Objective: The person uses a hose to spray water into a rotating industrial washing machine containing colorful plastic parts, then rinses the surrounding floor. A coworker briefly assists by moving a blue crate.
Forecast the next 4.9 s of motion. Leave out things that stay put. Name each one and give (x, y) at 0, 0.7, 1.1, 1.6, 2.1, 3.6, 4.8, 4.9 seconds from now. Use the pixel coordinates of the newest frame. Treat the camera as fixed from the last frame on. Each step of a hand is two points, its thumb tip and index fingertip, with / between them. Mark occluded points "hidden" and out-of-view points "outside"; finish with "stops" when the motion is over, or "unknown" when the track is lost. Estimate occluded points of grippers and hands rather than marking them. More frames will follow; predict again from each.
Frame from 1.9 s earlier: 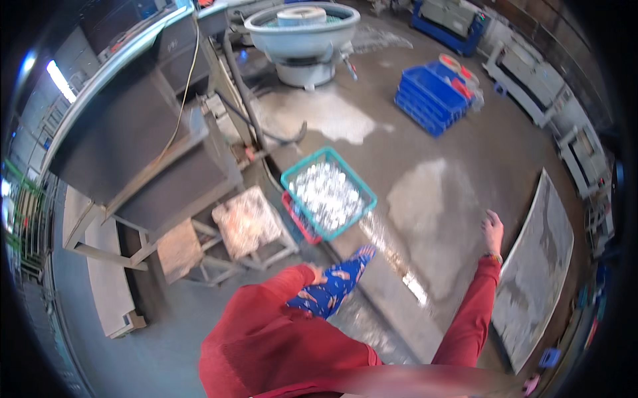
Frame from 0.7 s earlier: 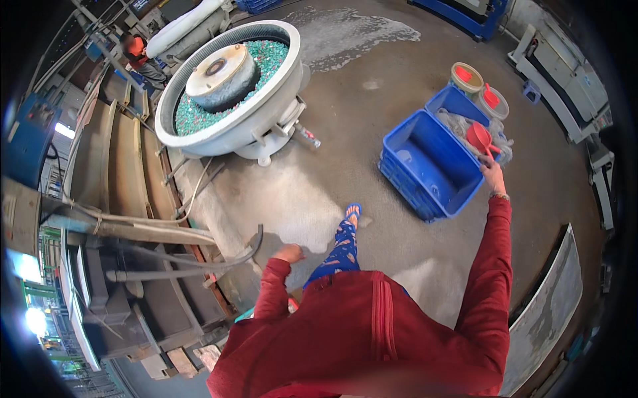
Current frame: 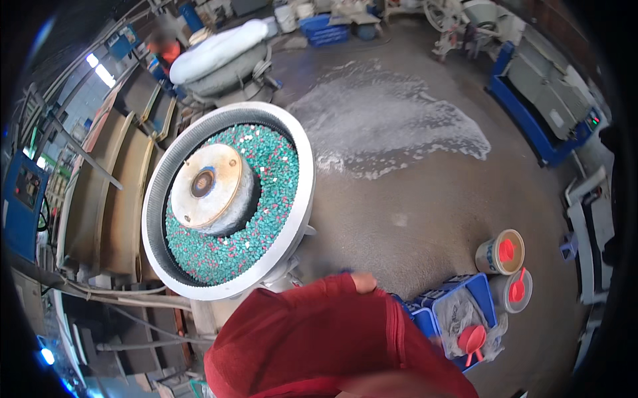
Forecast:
left hand: (370, 288)/(372, 288) (403, 101)/(402, 102) (363, 74)/(361, 78) (320, 22)/(322, 21) (294, 13)/(291, 9) (207, 42)/(207, 50) (203, 49)/(205, 50) (204, 48)/(205, 49)
right hand: (434, 325)/(434, 326) (471, 175)/(471, 180) (453, 73)/(453, 74) (410, 58)/(409, 62) (352, 28)/(352, 30) (219, 36)/(214, 38) (199, 54)/(201, 59) (199, 51)/(204, 55)

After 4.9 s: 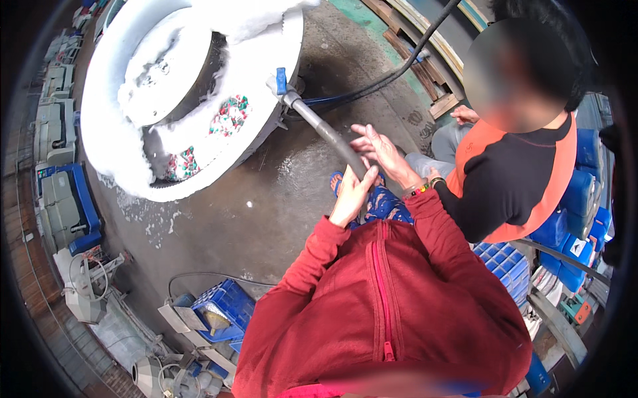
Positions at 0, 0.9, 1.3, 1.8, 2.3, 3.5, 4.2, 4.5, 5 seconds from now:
dark hose with blue-handled valve nozzle: (314, 120) (326, 82) (309, 96) (318, 100) (329, 91) (324, 41) (322, 11) (334, 4) outside
left hand: (374, 168)/(368, 166) (385, 145)/(385, 141) (371, 150)/(365, 143) (376, 155)/(369, 148) (386, 145)/(382, 145) (387, 87)/(379, 84) (379, 37)/(373, 33) (394, 36)/(389, 33) (395, 13)/(387, 10)
right hand: (371, 125)/(353, 128) (333, 105)/(328, 86) (321, 115)/(316, 95) (334, 129)/(328, 89) (342, 124)/(335, 83) (291, 15)/(289, 29) outside outside outside

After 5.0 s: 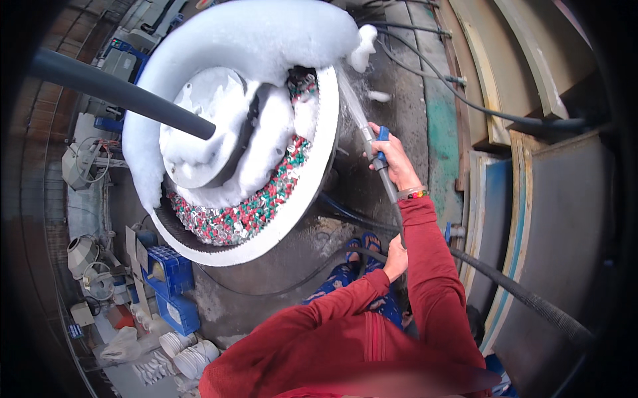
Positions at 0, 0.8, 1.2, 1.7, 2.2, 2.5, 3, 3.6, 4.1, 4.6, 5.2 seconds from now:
dark hose with blue-handled valve nozzle: (386, 179) (377, 140) (393, 128) (364, 111) (351, 117) (326, 91) (320, 93) (332, 78) (336, 107) (305, 116) (259, 174)
left hand: (421, 243)/(419, 232) (413, 196)/(413, 194) (427, 177)/(428, 177) (421, 155)/(421, 154) (414, 150)/(410, 149) (392, 128)/(376, 133) (378, 119)/(366, 122) (394, 113)/(381, 108) (389, 124)/(375, 122) (366, 146)/(354, 143) (330, 218)/(311, 208)
right hand: (373, 147)/(369, 127) (354, 101)/(354, 85) (375, 94)/(370, 87) (334, 83)/(326, 78) (319, 95)/(311, 96) (288, 72)/(284, 72) (287, 72)/(279, 71) (298, 58)/(289, 51) (299, 94)/(299, 95) (272, 93)/(265, 90) (227, 151)/(221, 141)

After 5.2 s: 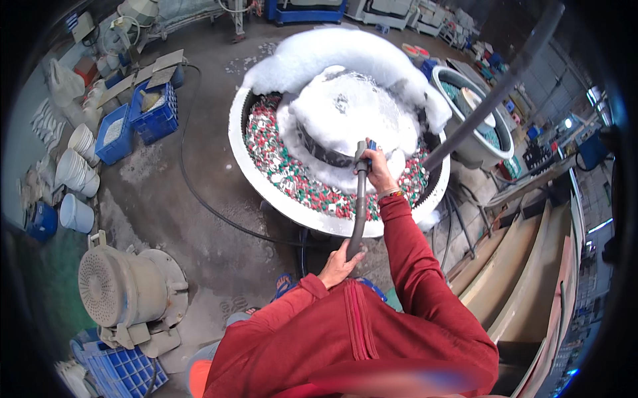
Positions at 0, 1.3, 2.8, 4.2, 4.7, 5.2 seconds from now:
dark hose with blue-handled valve nozzle: (362, 189) (287, 161) (356, 144) (374, 159) (395, 179) (410, 201)
left hand: (365, 256)/(358, 239) (312, 220)/(307, 218) (358, 208)/(351, 196) (382, 227)/(376, 219) (387, 240)/(384, 233) (397, 255)/(397, 246)
right hand: (363, 154)/(364, 144) (275, 127)/(274, 123) (359, 107)/(359, 95) (377, 129)/(373, 116) (403, 150)/(402, 142) (422, 170)/(415, 166)

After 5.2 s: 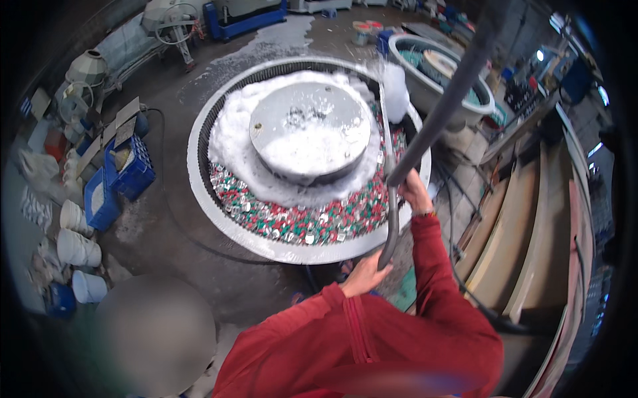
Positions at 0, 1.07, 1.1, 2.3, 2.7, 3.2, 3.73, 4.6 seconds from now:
dark hose with blue-handled valve nozzle: (393, 204) (410, 217) (411, 218) (411, 274) (423, 255) (401, 265) (365, 275) (295, 292)
left hand: (390, 267)/(389, 256) (403, 281)/(403, 276) (405, 282)/(405, 278) (420, 301)/(419, 300) (425, 284)/(425, 283) (421, 281)/(415, 284) (377, 278)/(367, 278) (299, 298)/(303, 297)
right hand: (398, 165)/(391, 162) (411, 181)/(407, 170) (414, 183)/(409, 171) (410, 258)/(405, 257) (424, 239)/(420, 237) (389, 247)/(386, 247) (375, 245)/(374, 248) (361, 291)/(341, 292)

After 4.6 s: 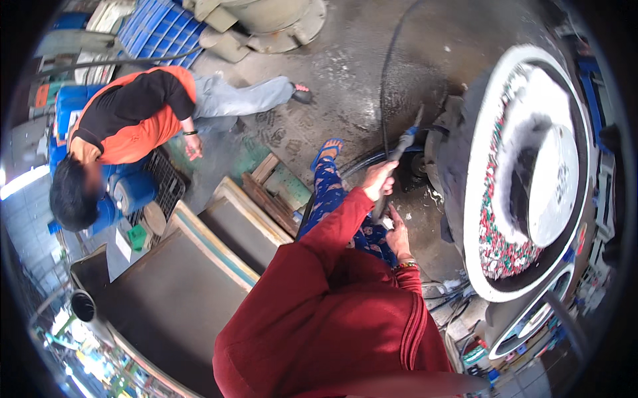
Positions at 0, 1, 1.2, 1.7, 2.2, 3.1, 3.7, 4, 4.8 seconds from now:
dark hose with blue-handled valve nozzle: (396, 155) (403, 140) (395, 139) (387, 115) (373, 105) (381, 99) (391, 97) (460, 108) (483, 208)
left hand: (395, 163)/(395, 167) (386, 155)/(392, 151) (375, 151)/(382, 152) (379, 125)/(384, 129) (365, 117)/(366, 125) (357, 133)/(359, 114) (384, 137)/(391, 101) (412, 174)/(430, 114) (432, 243)/(456, 211)
right hand: (392, 231)/(391, 208) (424, 105)/(423, 100) (417, 110)/(417, 106) (400, 90)/(410, 76) (413, 99)/(421, 75) (413, 82)/(411, 64) (427, 56)/(439, 64) (516, 67)/(514, 64) (515, 191)/(512, 189)

